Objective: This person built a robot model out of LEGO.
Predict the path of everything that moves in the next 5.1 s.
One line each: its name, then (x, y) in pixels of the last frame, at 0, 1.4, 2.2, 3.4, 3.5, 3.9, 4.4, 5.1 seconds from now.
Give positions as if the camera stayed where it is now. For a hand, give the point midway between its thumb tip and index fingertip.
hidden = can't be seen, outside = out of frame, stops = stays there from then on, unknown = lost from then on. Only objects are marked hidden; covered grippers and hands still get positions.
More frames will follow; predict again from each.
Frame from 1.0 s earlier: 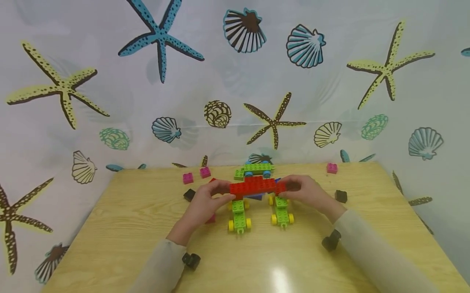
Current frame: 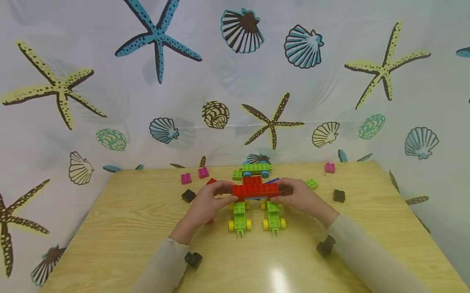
black square LEGO brick: (339, 195) (339, 195) (339, 195) (339, 195) (339, 195) (339, 195) (339, 194) (326, 189)
right hand: (255, 188) (254, 184) (249, 184) (313, 179) (314, 182) (313, 187) (313, 189) (302, 184)

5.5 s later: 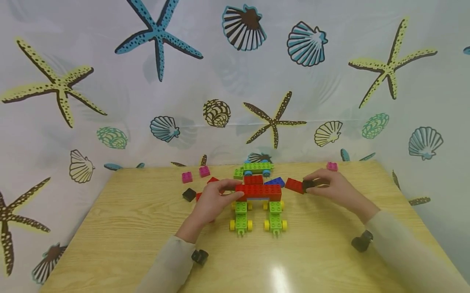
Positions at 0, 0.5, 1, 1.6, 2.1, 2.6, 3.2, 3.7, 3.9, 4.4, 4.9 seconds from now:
black square LEGO brick: (308, 186) (286, 184) (282, 185) stops
left hand: (230, 184) (230, 184) (230, 185) (230, 184) (230, 184) (230, 185) (207, 179) (176, 183) (179, 186) (181, 190) (181, 190)
right hand: (286, 181) (268, 180) (263, 181) (262, 183) (256, 184) stops

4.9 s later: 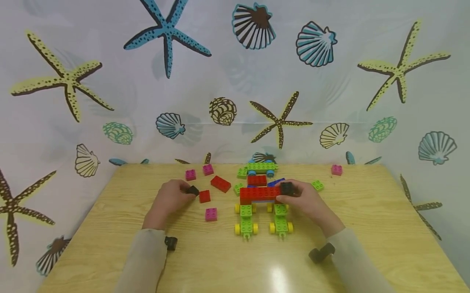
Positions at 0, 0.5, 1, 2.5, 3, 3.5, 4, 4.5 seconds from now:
black square LEGO brick: (192, 191) (192, 183) (205, 176) (238, 189) stops
left hand: (185, 188) (185, 180) (197, 173) (226, 185) (227, 187) (228, 187) (228, 187) (220, 178)

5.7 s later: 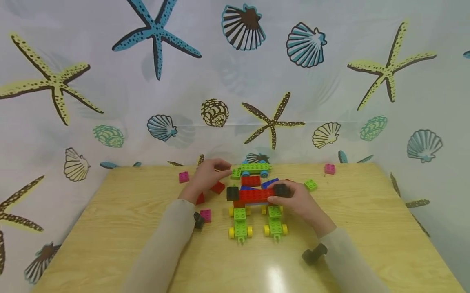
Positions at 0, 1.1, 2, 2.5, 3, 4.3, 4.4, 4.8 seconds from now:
lime green square LEGO brick: (236, 173) (235, 174) (237, 166) (249, 181) (251, 191) stops
left hand: (219, 167) (223, 171) (224, 165) (234, 178) (236, 187) stops

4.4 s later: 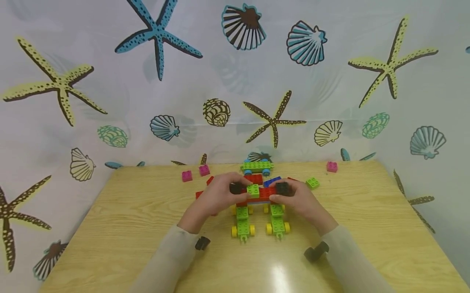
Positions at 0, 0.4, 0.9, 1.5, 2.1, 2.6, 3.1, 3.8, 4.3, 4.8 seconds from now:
LEGO robot body with long red brick and green wheeled leg: (248, 205) (249, 205) (248, 204) (248, 205) (246, 206) (225, 209) (203, 210) (183, 208) stops
green LEGO leg with yellow wheels and red top: (278, 216) (277, 216) (277, 216) (278, 217) (276, 218) (255, 222) (232, 223) (212, 219) stops
black square LEGO brick: (282, 188) (282, 188) (282, 189) (282, 188) (279, 190) (259, 193) (236, 195) (215, 192) stops
black square LEGO brick: (236, 188) (235, 188) (235, 190) (235, 192) (233, 193) (211, 196) (188, 195) (168, 192) stops
lime green square LEGO brick: (253, 190) (253, 190) (253, 191) (253, 190) (251, 193) (229, 195) (205, 196) (185, 193) stops
left hand: (238, 186) (240, 185) (239, 186) (238, 188) (236, 189) (217, 192) (198, 194) (180, 190) stops
right hand: (254, 187) (254, 187) (254, 187) (254, 187) (253, 187) (253, 189) (243, 183) (223, 180) stops

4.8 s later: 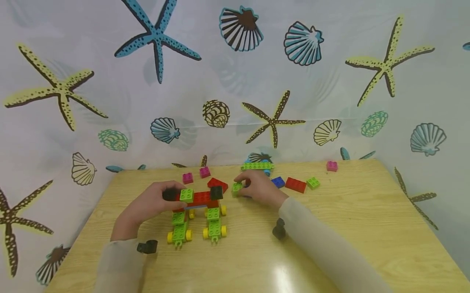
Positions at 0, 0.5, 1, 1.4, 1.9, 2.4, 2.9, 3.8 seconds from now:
LEGO robot body with long red brick and green wheeled leg: (185, 209) (197, 208) (218, 206) (237, 205) (251, 202) stops
green LEGO leg with yellow wheels and red top: (214, 220) (225, 220) (246, 217) (266, 217) (279, 215) stops
black square LEGO brick: (217, 193) (228, 192) (249, 190) (270, 189) (275, 186) (279, 183) stops
black square LEGO brick: (170, 195) (182, 194) (204, 190) (225, 189) (240, 187) stops
lime green square LEGO brick: (187, 195) (198, 194) (220, 191) (242, 190) (256, 188) stops
lime green square LEGO brick: (237, 188) (251, 178) (266, 170) (265, 172) (267, 184) stops
left hand: (181, 192) (192, 191) (211, 190) (229, 188) (242, 187) stops
right hand: (224, 183) (237, 174) (248, 168) (249, 170) (250, 180) stops

